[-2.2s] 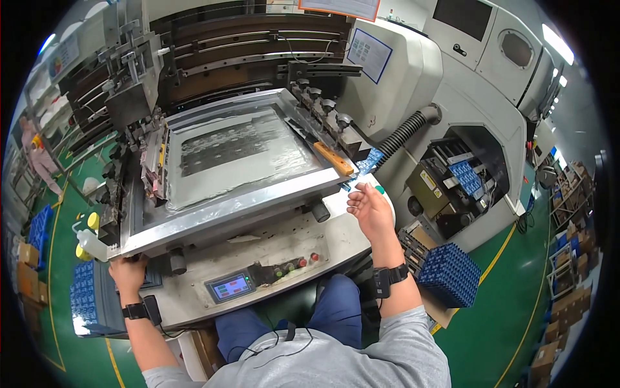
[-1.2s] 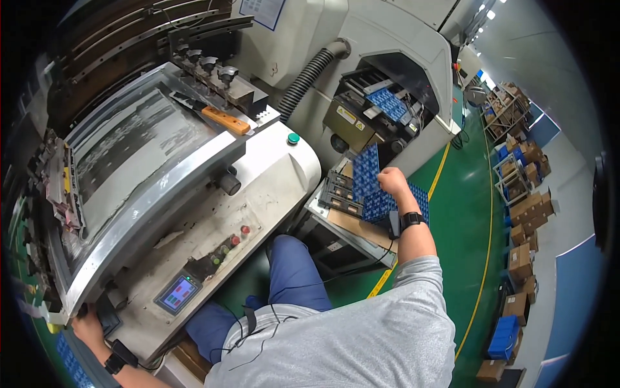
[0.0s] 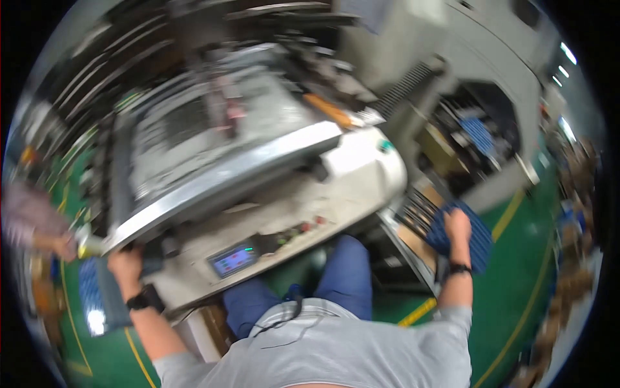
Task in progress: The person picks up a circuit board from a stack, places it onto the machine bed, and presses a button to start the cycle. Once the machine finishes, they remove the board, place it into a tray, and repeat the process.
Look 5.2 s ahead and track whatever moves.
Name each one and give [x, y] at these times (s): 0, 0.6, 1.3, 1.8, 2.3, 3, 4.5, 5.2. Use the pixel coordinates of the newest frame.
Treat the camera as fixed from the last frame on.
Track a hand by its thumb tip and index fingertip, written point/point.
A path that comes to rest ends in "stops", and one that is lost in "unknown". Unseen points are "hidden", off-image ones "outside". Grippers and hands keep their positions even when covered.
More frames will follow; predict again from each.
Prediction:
blue circuit board: hidden [130, 262] [94, 251] [85, 207] [87, 212] [103, 223] [115, 233] [226, 152]
left hand: [139, 245]/[128, 242] [126, 285]/[130, 292] [112, 267]/[126, 267] [103, 227]/[115, 227] [105, 234]/[115, 232] [119, 234]/[131, 236] [125, 245]/[136, 243] [189, 163]/[196, 162]
right hand: [447, 213]/[451, 217] [374, 211]/[377, 209] [368, 222]/[370, 214] [360, 228]/[360, 215] [306, 215]/[301, 203] [283, 201]/[278, 192] [382, 132]/[383, 137] [267, 145]/[266, 129]

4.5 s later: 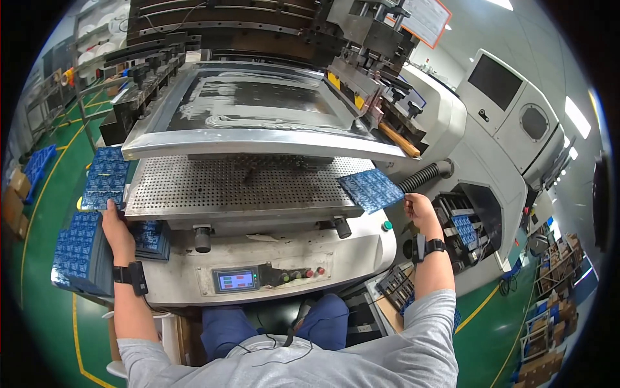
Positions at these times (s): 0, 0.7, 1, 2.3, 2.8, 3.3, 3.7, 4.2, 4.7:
blue circuit board: [106, 178] [271, 155] [268, 159] [270, 160] [271, 159] [276, 160] [272, 156] [277, 161] [280, 159]
left hand: [108, 199]/[121, 205] [233, 146]/[238, 150] [235, 151]/[229, 143] [245, 188]/[237, 159] [245, 187]/[237, 160] [259, 199]/[251, 157] [269, 201]/[260, 159] [263, 202]/[250, 156] [267, 200]/[254, 151]
right hand: [406, 195]/[407, 199] [310, 168]/[316, 152] [308, 172]/[310, 162] [305, 176]/[308, 162] unknown

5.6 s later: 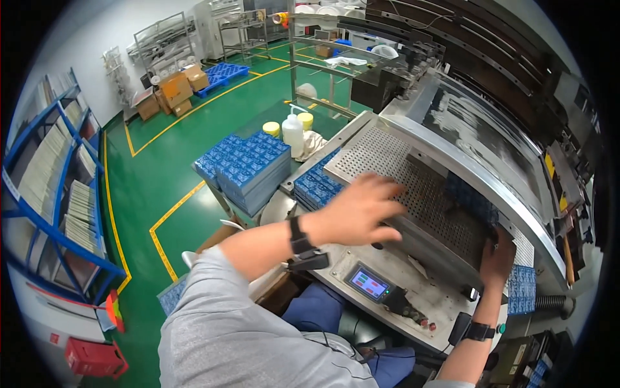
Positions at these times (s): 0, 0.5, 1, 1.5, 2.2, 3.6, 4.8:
blue circuit board: [521, 289] [521, 289] [521, 289] [521, 289] [521, 289] [521, 289] [553, 346]
left hand: [396, 236]/[400, 208] [268, 117]/[267, 109] [272, 131]/[276, 119] [277, 122]/[275, 109] [307, 186]/[308, 159] [323, 157]/[326, 144] [317, 156]/[318, 147]
right hand: [492, 241]/[500, 227] [498, 247]/[506, 237] [497, 257]/[508, 251] [499, 255]/[511, 247] [425, 322]/[428, 314] [504, 335]/[518, 338] unknown

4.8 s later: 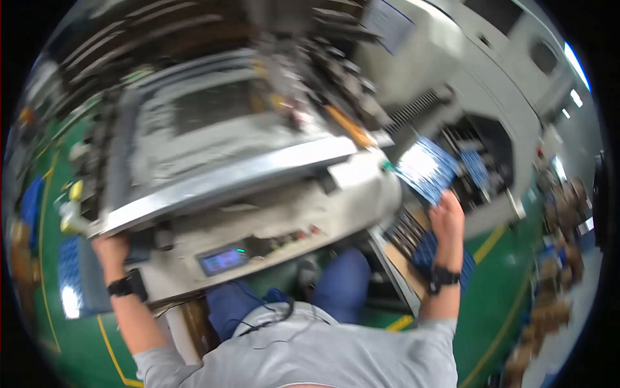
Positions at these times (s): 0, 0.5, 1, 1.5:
blue circuit board: [426, 169] [428, 233] [426, 241] [424, 242]
right hand: [446, 195]/[444, 194] [438, 234]/[436, 237] [436, 243]/[435, 248] [433, 245]/[433, 247]

